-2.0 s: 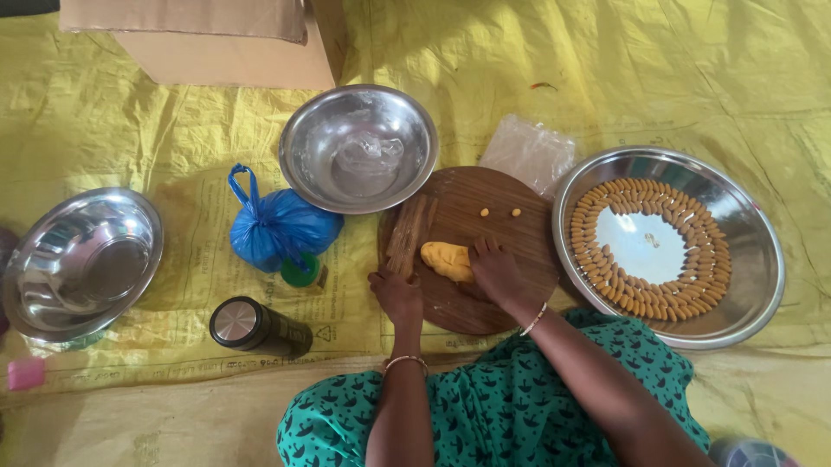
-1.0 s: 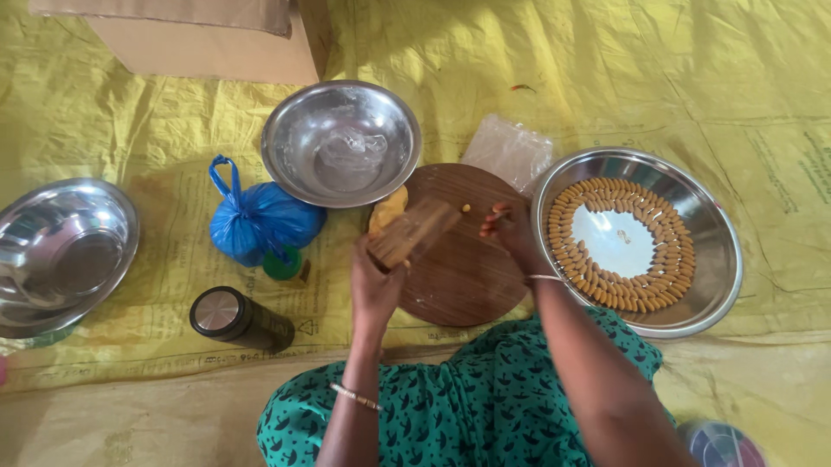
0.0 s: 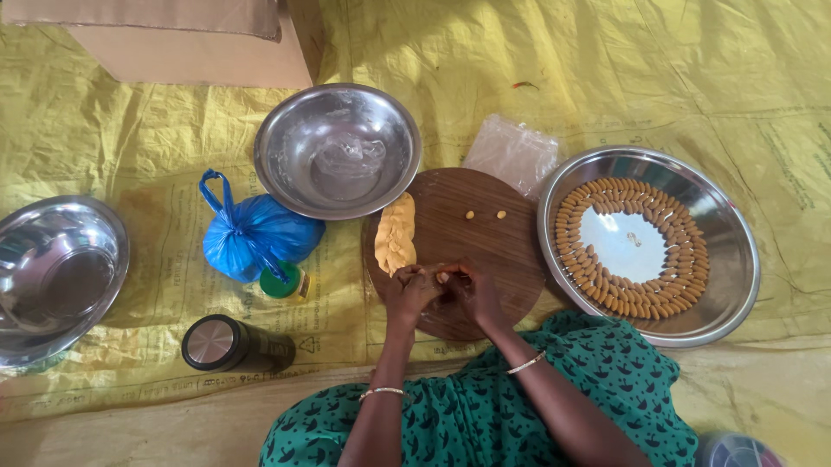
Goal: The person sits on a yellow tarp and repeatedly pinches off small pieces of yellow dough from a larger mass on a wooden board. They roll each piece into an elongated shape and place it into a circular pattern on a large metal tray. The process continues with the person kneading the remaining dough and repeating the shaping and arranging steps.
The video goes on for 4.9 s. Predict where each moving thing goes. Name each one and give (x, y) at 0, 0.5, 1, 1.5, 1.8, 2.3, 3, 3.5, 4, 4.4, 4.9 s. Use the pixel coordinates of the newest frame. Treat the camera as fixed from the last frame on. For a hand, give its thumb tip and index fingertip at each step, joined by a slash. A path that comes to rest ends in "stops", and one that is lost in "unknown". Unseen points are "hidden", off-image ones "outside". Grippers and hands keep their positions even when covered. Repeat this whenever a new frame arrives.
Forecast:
ridged wooden shaping paddle: (439, 278) (416, 268) (417, 248) (417, 242) (416, 236) (427, 246) (419, 256) (408, 253) (404, 258) (405, 255) (407, 247)
small yellow dough piece: (443, 276) (409, 251) (423, 210) (430, 209) (432, 207) (443, 221) (440, 197) stops
small yellow dough piece: (470, 214) (470, 214) (470, 214) (470, 214) (470, 214) (470, 214) (470, 214) (438, 232) (403, 251) (416, 241) (428, 242)
left hand: (421, 272)/(421, 268) (408, 261)/(406, 244) (408, 239)/(406, 225) (405, 238)/(403, 222) (403, 231)/(401, 216) (410, 238)/(409, 223) (402, 247)/(402, 231) (391, 241)/(390, 229) (393, 246)/(391, 233) (393, 245)/(392, 232) (391, 236)/(394, 225)
right hand: (442, 275)/(440, 271) (419, 264)/(423, 264) (427, 237)/(433, 238) (432, 231)/(441, 233) (437, 226)/(445, 227) (452, 236)/(456, 236) (463, 204)/(459, 199) (426, 227)/(427, 224) (407, 256)/(414, 256) (420, 244)/(428, 245) (434, 237)/(440, 236)

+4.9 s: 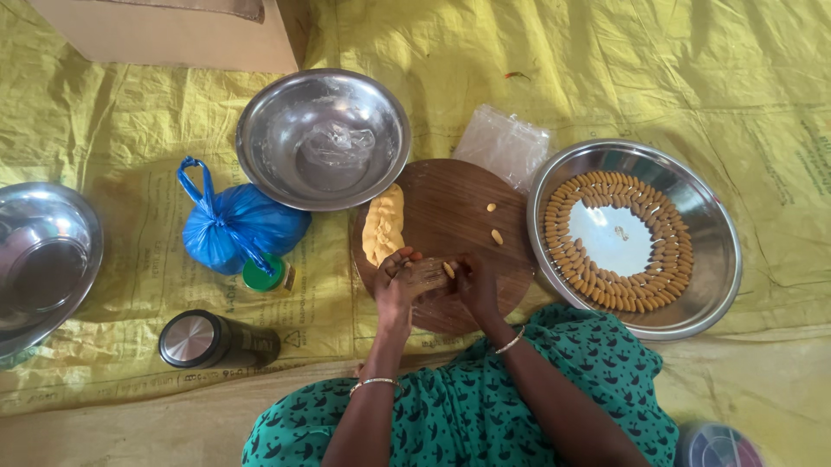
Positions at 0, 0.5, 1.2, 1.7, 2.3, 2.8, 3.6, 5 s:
ridged wooden shaping paddle: (426, 275) (426, 275) (406, 272) (399, 271) (405, 275) (406, 272) (406, 277) (399, 235)
small yellow dough piece: (448, 270) (459, 208) stops
small yellow dough piece: (491, 208) (485, 210) (421, 265) (416, 271) (425, 272) (430, 268) (467, 254) (532, 212)
left hand: (409, 264)/(411, 251) (404, 264)/(405, 251) (391, 259)/(393, 245) (391, 260)/(391, 249) (392, 265)/(390, 252) (392, 262)/(392, 250) (371, 280)/(364, 272) (447, 228)/(438, 228)
right hand: (452, 261)/(457, 260) (483, 216)/(478, 206) (413, 270)/(416, 269) (411, 268)/(418, 266) (425, 264)/(437, 262) (434, 265)/(435, 267) (467, 253)/(469, 253) (544, 198)/(539, 193)

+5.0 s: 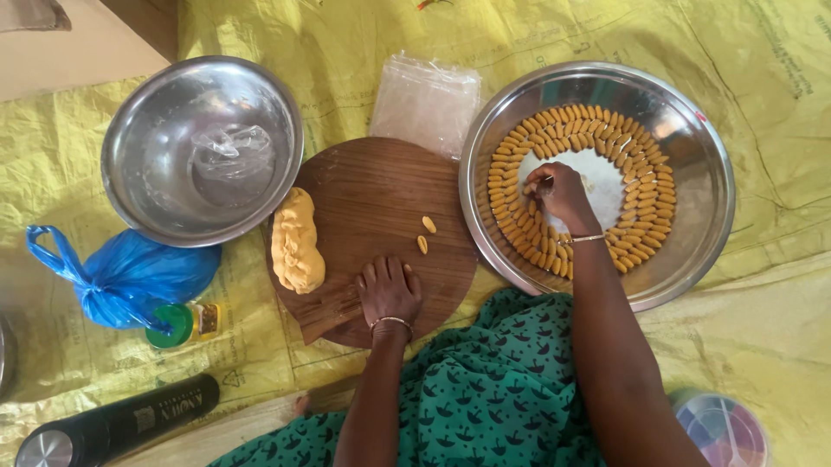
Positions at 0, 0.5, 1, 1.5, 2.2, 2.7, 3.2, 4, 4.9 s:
small yellow dough piece: (428, 224) (428, 224) (428, 224) (420, 211) (516, 164) (519, 178) hidden hidden hidden
small yellow dough piece: (422, 244) (422, 244) (422, 244) (422, 244) (422, 244) (422, 244) (422, 244) (434, 190) (516, 164)
left hand: (406, 267)/(395, 267) (402, 263)/(393, 260) (400, 261)/(390, 258) (400, 259)/(389, 255) stops
right hand: (538, 184)/(530, 179) (533, 191)/(525, 187) (532, 190)/(521, 181) (424, 216)/(421, 198) (516, 165)/(517, 158) (518, 169)/(520, 166) (522, 174)/(528, 169) (440, 190)/(431, 186) (523, 167)/(519, 162)

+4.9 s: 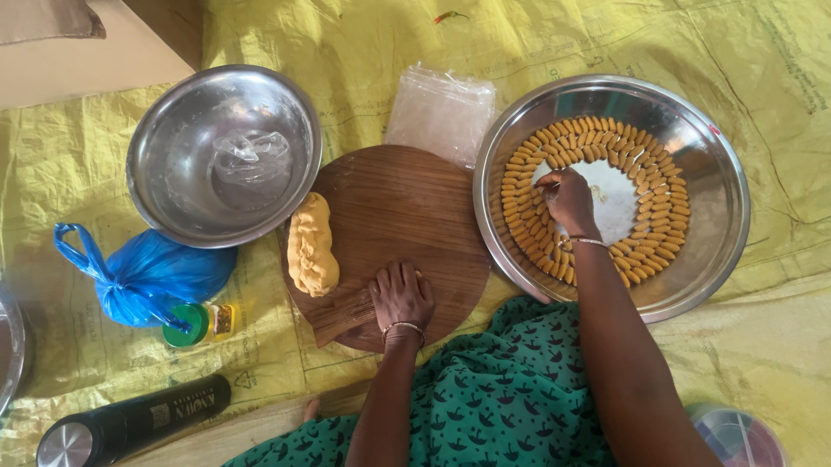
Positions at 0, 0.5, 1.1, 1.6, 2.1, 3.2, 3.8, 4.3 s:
large yellow dough mass: (312, 245) (312, 245) (303, 247) (307, 241) (380, 269) (371, 257) (378, 270) (376, 253)
ridged wooden shaping paddle: (357, 311) (357, 311) (372, 303) (372, 309) (352, 313) stops
left hand: (418, 276)/(407, 270) (418, 277)/(407, 275) (338, 296)/(319, 274) (319, 282)/(302, 254) (371, 293)/(356, 256) (361, 279)/(357, 247) (374, 286)/(370, 252) (362, 262)/(361, 239)
right hand: (543, 188)/(539, 184) (525, 188)/(523, 182) (405, 306)/(398, 277) (392, 290)/(399, 276) (407, 275)/(390, 237) (384, 273)/(364, 241) (384, 287)/(375, 257) (379, 255)/(379, 244)

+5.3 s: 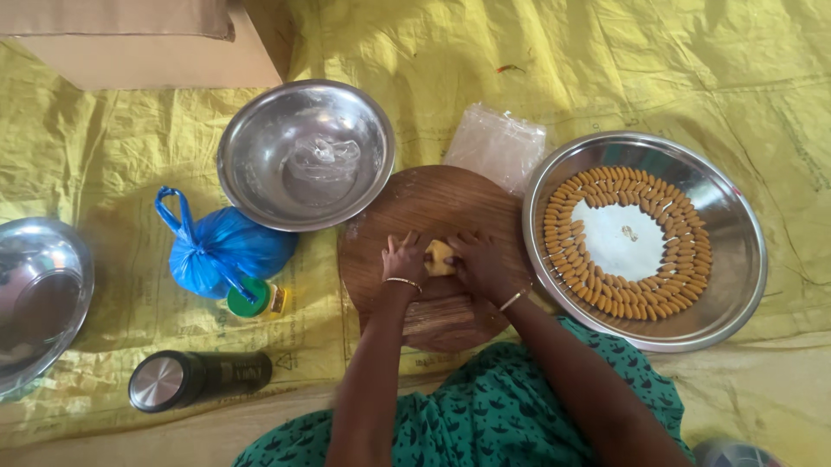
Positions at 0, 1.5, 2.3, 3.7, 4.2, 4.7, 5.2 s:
large yellow dough mass: (439, 257) (402, 270) (395, 271) (394, 281) (396, 285) (403, 295) (403, 295)
left hand: (421, 262)/(430, 235) (422, 275)/(417, 248) (439, 273)/(436, 254) (449, 291)/(448, 280) (446, 289)/(445, 267) (491, 303)/(495, 293) (526, 277)/(490, 250)
right hand: (452, 264)/(444, 236) (447, 275)/(452, 261) (447, 266)/(449, 264) (453, 281)/(450, 290) (487, 272)/(471, 280) (510, 272)/(490, 271) (536, 264)/(491, 246)

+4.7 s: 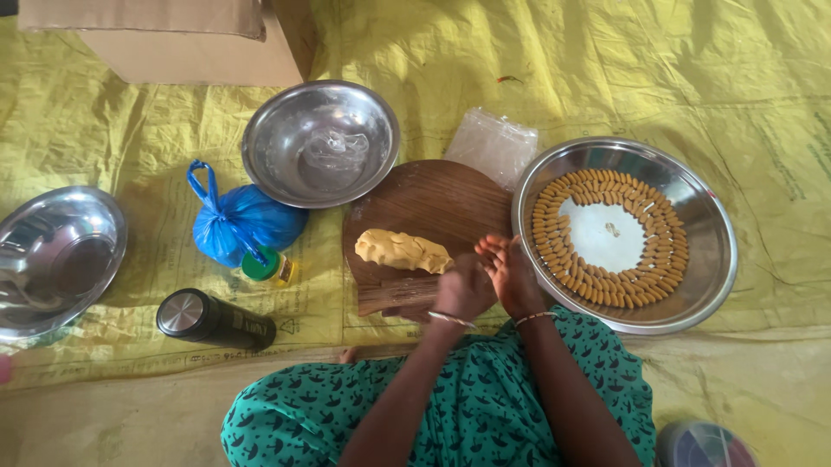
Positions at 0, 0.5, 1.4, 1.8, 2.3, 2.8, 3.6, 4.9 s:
left hand: (486, 265)/(491, 256) (522, 249)/(489, 221) (499, 252)/(481, 217) (492, 255)/(473, 220) (504, 264)/(491, 226) (477, 239)/(458, 206) (427, 272)/(428, 241) (442, 273)/(444, 258)
right hand: (507, 242)/(488, 243) (532, 233)/(489, 216) (526, 244)/(487, 224) (509, 245)/(462, 234) (508, 256)/(488, 230) (473, 257)/(446, 259) (458, 264)/(464, 253) (448, 268)/(454, 267)

